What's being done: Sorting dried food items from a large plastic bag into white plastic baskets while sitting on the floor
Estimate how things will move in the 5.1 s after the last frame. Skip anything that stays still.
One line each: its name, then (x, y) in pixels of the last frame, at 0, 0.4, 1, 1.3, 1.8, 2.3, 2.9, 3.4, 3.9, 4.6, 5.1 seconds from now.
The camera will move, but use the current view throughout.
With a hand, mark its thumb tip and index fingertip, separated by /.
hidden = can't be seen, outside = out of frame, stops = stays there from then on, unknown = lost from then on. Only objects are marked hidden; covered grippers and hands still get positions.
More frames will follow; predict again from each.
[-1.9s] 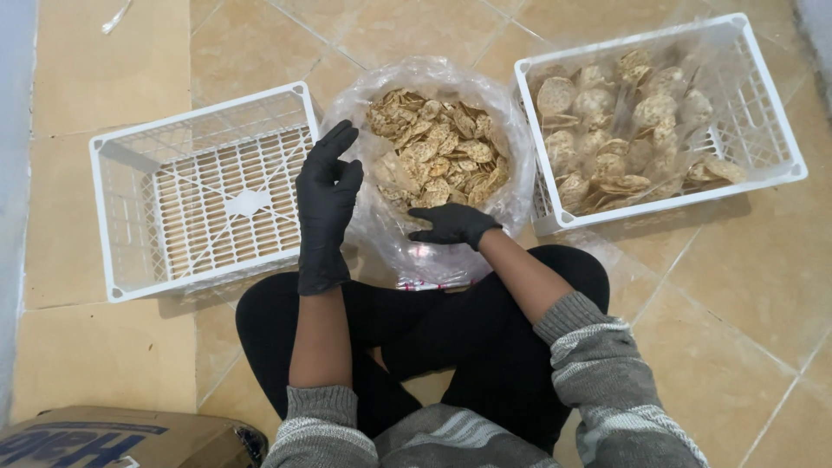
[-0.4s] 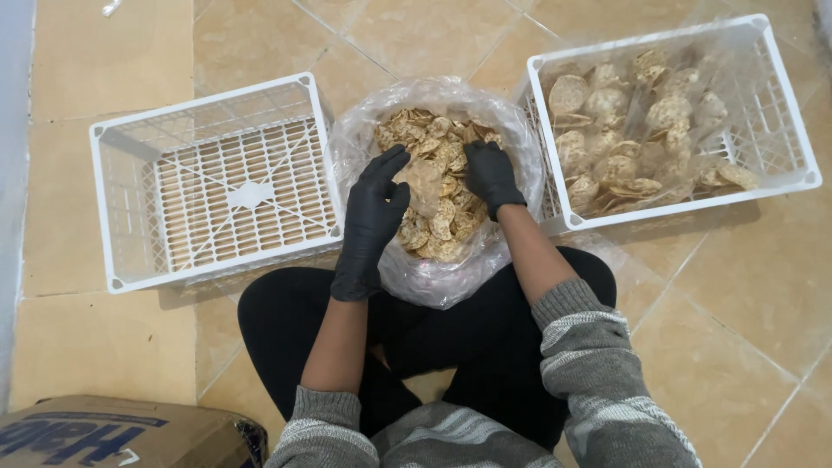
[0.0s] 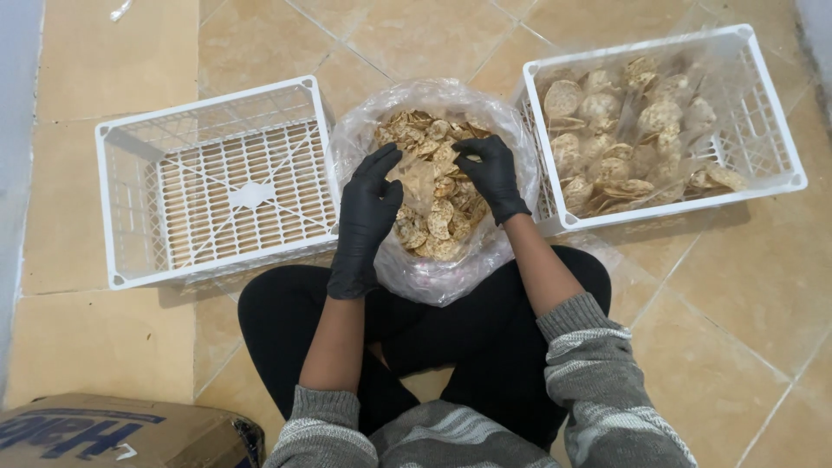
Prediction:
small clear plastic pouch of chips: (415, 186) (418, 190) (438, 204) (443, 215) (430, 196) (405, 199) (415, 193) (409, 193) (414, 213) (416, 236) (431, 234)
round dried chip: (449, 156) (458, 161) (469, 164) (452, 186) hidden hidden hidden hidden hidden hidden hidden
round dried chip: hidden hidden hidden hidden hidden hidden hidden (444, 136) (459, 187) (416, 235) hidden
left hand: (396, 186)/(400, 154) (399, 189)/(403, 158) (422, 191)/(428, 161) (436, 200)/(442, 170) (413, 198)/(417, 167) (384, 202)/(387, 171) (395, 208)/(399, 175) (389, 203)/(391, 171) (394, 215)/(397, 185) (407, 242)/(410, 210) (467, 278)/(477, 256)
right hand: (455, 160)/(454, 146) (464, 157)/(477, 153) (479, 174)/(481, 181) (448, 200)/(450, 194) (469, 157)/(467, 151) (474, 166)/(470, 152) (462, 153)/(467, 128) (463, 147)/(449, 135) (466, 195)/(469, 178) (421, 241)/(428, 236) (482, 216)/(479, 211)

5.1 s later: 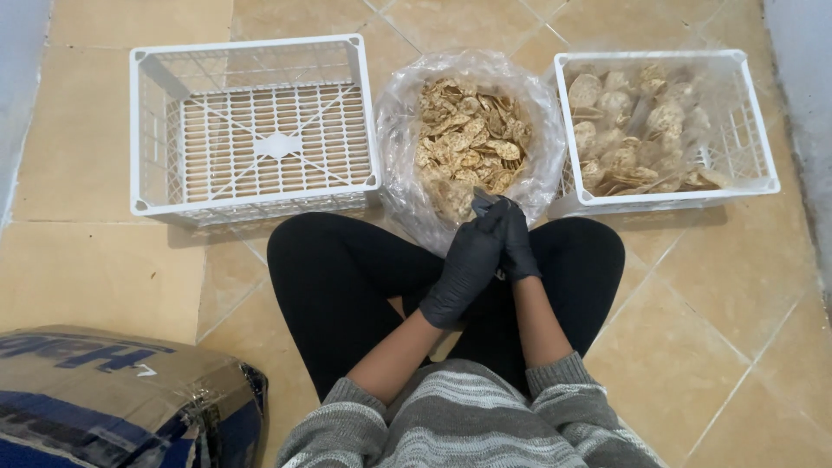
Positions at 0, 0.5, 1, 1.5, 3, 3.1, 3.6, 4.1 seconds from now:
small clear plastic pouch of chips: (455, 202) (459, 196) (447, 191) (445, 193) (430, 188) (427, 188) (447, 185) (464, 183)
round dried chip: hidden hidden hidden hidden (487, 175) (487, 176) (497, 174) (497, 160)
left hand: (497, 236)/(509, 216) (452, 234)/(463, 211) (422, 222)/(429, 185) (422, 225)/(430, 187) (386, 214)/(387, 177) (380, 211)/(380, 175) (428, 196)/(445, 162) (445, 182)/(457, 151)
right hand: (499, 194)/(494, 191) (456, 225)/(459, 219) (509, 160)/(508, 149) (514, 210)/(514, 206) (492, 175)/(494, 165) (493, 173)/(496, 163) (503, 164)/(502, 155) (499, 161)/(502, 151)

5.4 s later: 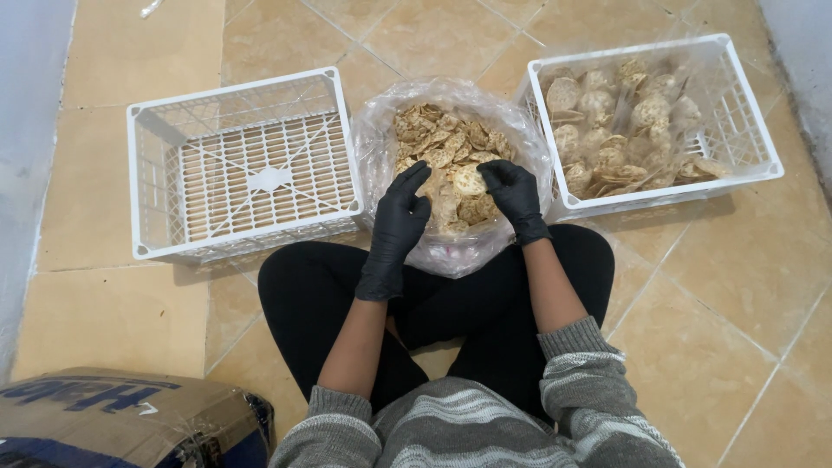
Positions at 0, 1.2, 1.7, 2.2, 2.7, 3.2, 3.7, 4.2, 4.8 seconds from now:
small clear plastic pouch of chips: (442, 198) (441, 178) (445, 168) (450, 196) (425, 196) (416, 200) (421, 205) (424, 201) (431, 202)
round dried chip: (469, 179) (477, 174) (482, 140) (455, 167) hidden hidden hidden hidden hidden
round dried chip: hidden hidden hidden hidden hidden hidden hidden (462, 177) (448, 187)
left hand: (424, 201)/(429, 170) (422, 179)/(428, 147) (431, 164)/(439, 136) (451, 186)/(456, 159) (408, 197)/(416, 167) (397, 207)/(405, 175) (401, 205)/(415, 184) (407, 201)/(421, 181) (413, 202)/(424, 180)
right hand: (480, 170)/(482, 166) (483, 170)/(489, 169) (492, 156)/(495, 161) (446, 186)/(447, 184) (438, 199)/(430, 191) (492, 197)/(488, 186) (486, 191)/(487, 183) (478, 174)/(468, 161) (465, 191)/(466, 188)

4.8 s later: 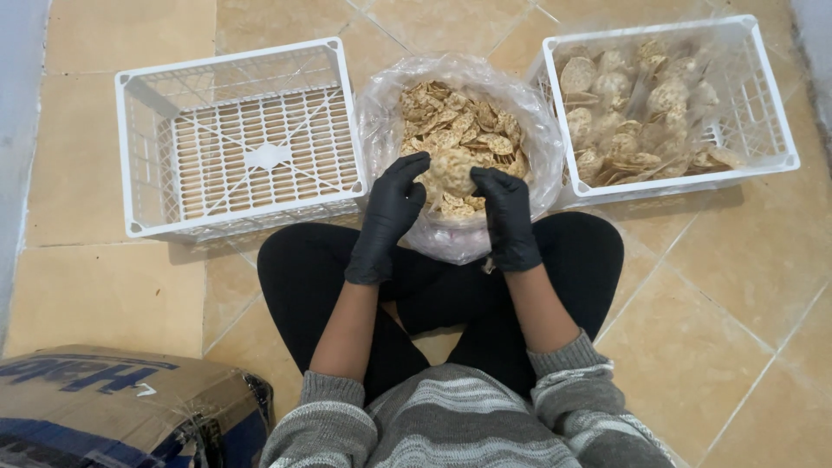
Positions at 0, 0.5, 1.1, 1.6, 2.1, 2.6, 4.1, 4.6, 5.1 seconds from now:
small clear plastic pouch of chips: (437, 186) (441, 194) (441, 195) (432, 187) (419, 191) (384, 208) (441, 209) stops
left hand: (419, 185)/(430, 162) (423, 188)/(437, 161) (430, 194)/(447, 168) (423, 184)/(422, 167) (388, 194)/(399, 177) (332, 216)/(326, 204) (424, 243)/(426, 217) (439, 246)/(446, 219) (449, 254)/(459, 228)
right hand: (473, 175)/(473, 172) (441, 187)/(451, 190) (435, 180)/(442, 174) (434, 190)/(429, 184) (467, 156)/(460, 145) (499, 168)/(510, 163) (454, 258)/(461, 246) (451, 248)/(449, 238) (450, 241)/(453, 229)

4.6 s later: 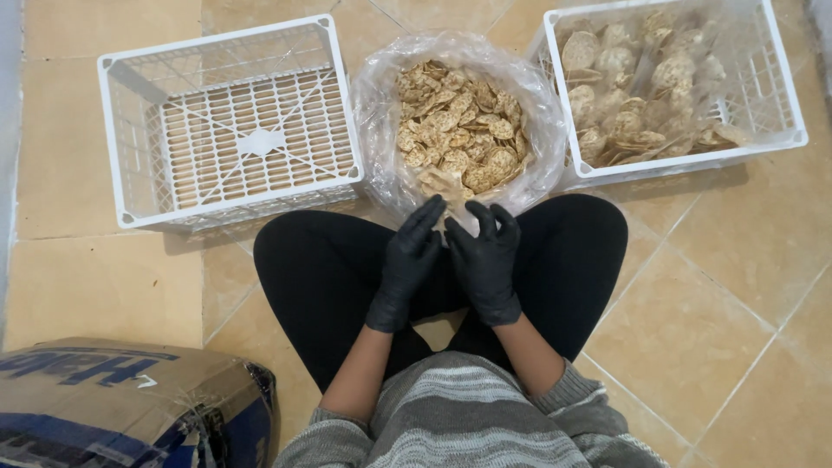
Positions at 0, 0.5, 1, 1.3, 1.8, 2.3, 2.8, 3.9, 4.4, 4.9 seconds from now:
small clear plastic pouch of chips: (445, 199) (446, 195) (416, 181) (390, 180) (399, 157) (400, 151) (403, 149) (397, 135) (424, 129) (418, 130)
round dried chip: hidden hidden hidden hidden hidden hidden hidden (471, 103) (482, 79) (491, 68)
left hand: (439, 234)/(445, 205) (449, 241)/(459, 215) (381, 188)/(384, 167) (329, 178)/(325, 157) (362, 139)/(372, 111) (365, 142)/(375, 115) (372, 143)/(382, 117) (351, 108)/(364, 83) (404, 101)/(422, 77) (393, 111)/(417, 86)
right hand: (451, 235)/(449, 225) (450, 227)/(453, 215) (464, 144)/(460, 131) (475, 123)/(487, 103) (471, 135)/(477, 107) (495, 118)/(501, 94) (493, 109)/(518, 102) (483, 95)/(483, 75) (504, 78)/(499, 66) (508, 75)/(505, 60)

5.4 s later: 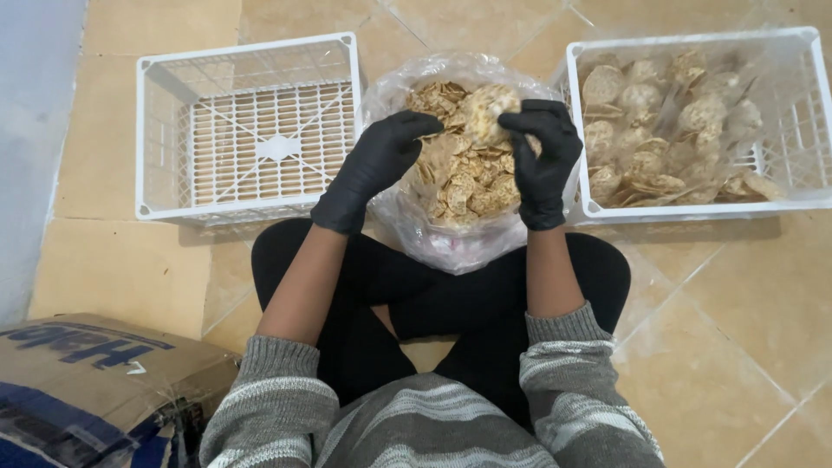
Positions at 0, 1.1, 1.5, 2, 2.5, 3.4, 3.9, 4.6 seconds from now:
small clear plastic pouch of chips: (433, 166) (436, 172) (438, 168) (427, 178) (437, 174) (440, 177) (431, 181) (430, 186)
round dried chip: (490, 112) (442, 150) hidden hidden hidden hidden hidden hidden
round dried chip: hidden hidden hidden hidden hidden (469, 120) (442, 150) hidden
left hand: (419, 143)/(441, 125) (423, 154)/(444, 131) (411, 157)/(424, 166) (398, 164)/(425, 145) (419, 166)/(437, 142) (421, 158)/(443, 136) (423, 151)/(441, 129) (425, 159)/(440, 137)
right hand: (511, 122)/(503, 119) (431, 191)/(431, 182) (462, 158)/(454, 144) (580, 102)/(575, 102) (497, 153)/(504, 126) (481, 122)/(481, 106) (446, 164)/(442, 152) (441, 157)/(435, 144)

